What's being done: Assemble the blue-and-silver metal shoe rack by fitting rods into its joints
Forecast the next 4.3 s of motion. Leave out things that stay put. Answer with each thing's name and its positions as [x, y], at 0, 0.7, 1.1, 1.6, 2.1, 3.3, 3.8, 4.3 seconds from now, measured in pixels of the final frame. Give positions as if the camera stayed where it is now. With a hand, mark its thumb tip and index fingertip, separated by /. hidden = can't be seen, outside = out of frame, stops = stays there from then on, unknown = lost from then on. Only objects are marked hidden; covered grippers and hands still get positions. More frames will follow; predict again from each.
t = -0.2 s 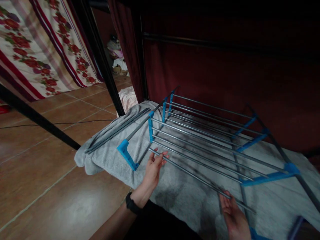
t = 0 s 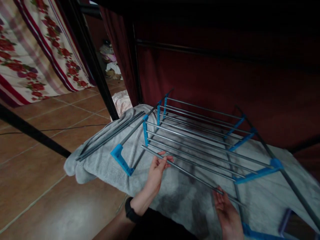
silver metal rod: [187, 173] [214, 108] [187, 168] [179, 173] [177, 176] [175, 178] [175, 177] [173, 175]
left hand: [167, 156]/[165, 154] [192, 161]/[193, 146] [183, 170]/[184, 170] [177, 175]/[179, 175] [169, 175]/[172, 175] [168, 176]/[170, 175] stops
right hand: [223, 191]/[222, 192] [202, 185]/[198, 185] [217, 182]/[216, 180] [219, 186]/[220, 187] [216, 192]/[216, 193] unknown

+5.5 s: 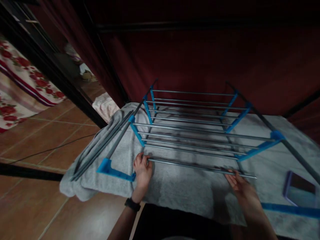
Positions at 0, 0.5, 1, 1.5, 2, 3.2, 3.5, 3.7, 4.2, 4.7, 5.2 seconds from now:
left hand: [149, 161]/[150, 158] [148, 159]/[144, 160] [148, 156]/[145, 162] [158, 160]/[155, 160] [157, 161]/[154, 159] [168, 165]/[166, 163] [171, 167]/[169, 164] [166, 165]/[164, 163] [152, 160]/[156, 158] [164, 163]/[161, 163] [179, 169]/[174, 167]
right hand: [235, 173]/[235, 174] [232, 177]/[232, 177] [236, 181]/[238, 181] [235, 179]/[239, 183] [239, 178]/[242, 180] [226, 176]/[232, 176] [220, 175]/[224, 174] [225, 176]/[227, 176] [225, 177]/[228, 176] [218, 177]/[223, 179] [217, 180]/[221, 180]

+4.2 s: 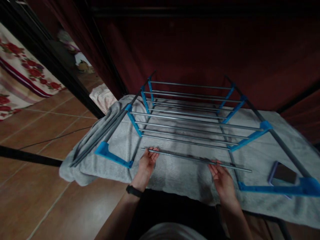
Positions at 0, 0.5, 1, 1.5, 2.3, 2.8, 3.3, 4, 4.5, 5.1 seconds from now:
silver metal rod: [191, 158] [186, 158] [183, 160] [182, 153] [208, 146] [184, 159] [178, 163] [178, 162] [183, 164] [184, 165]
left hand: [148, 149]/[151, 148] [159, 152]/[156, 152] [173, 158]/[169, 156] [185, 154]/[180, 152] [188, 154]/[192, 146] [176, 160]/[181, 159] [170, 164]/[172, 163] [161, 164]/[167, 159] [161, 166]/[168, 160] [163, 167]/[167, 162]
right hand: [216, 165]/[218, 165] [209, 165]/[213, 167] [208, 167]/[212, 168] [207, 165]/[211, 165] [203, 163]/[201, 160] [216, 161]/[217, 158] [215, 164]/[218, 171] [219, 165]/[219, 169] stops

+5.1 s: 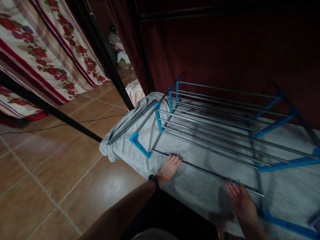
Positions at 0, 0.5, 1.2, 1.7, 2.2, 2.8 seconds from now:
silver metal rod: [199, 169] [199, 170] [197, 168] [194, 164] stops
left hand: [177, 165]/[182, 161] [180, 165]/[183, 162] [178, 164]/[183, 162] [178, 164]/[180, 162] [165, 154]/[165, 153] [157, 147]/[161, 149]
right hand: [239, 183]/[238, 186] [239, 185]/[239, 189] [237, 185]/[237, 188] [239, 180]/[241, 186] [241, 182]/[242, 186] [247, 188]/[250, 195]

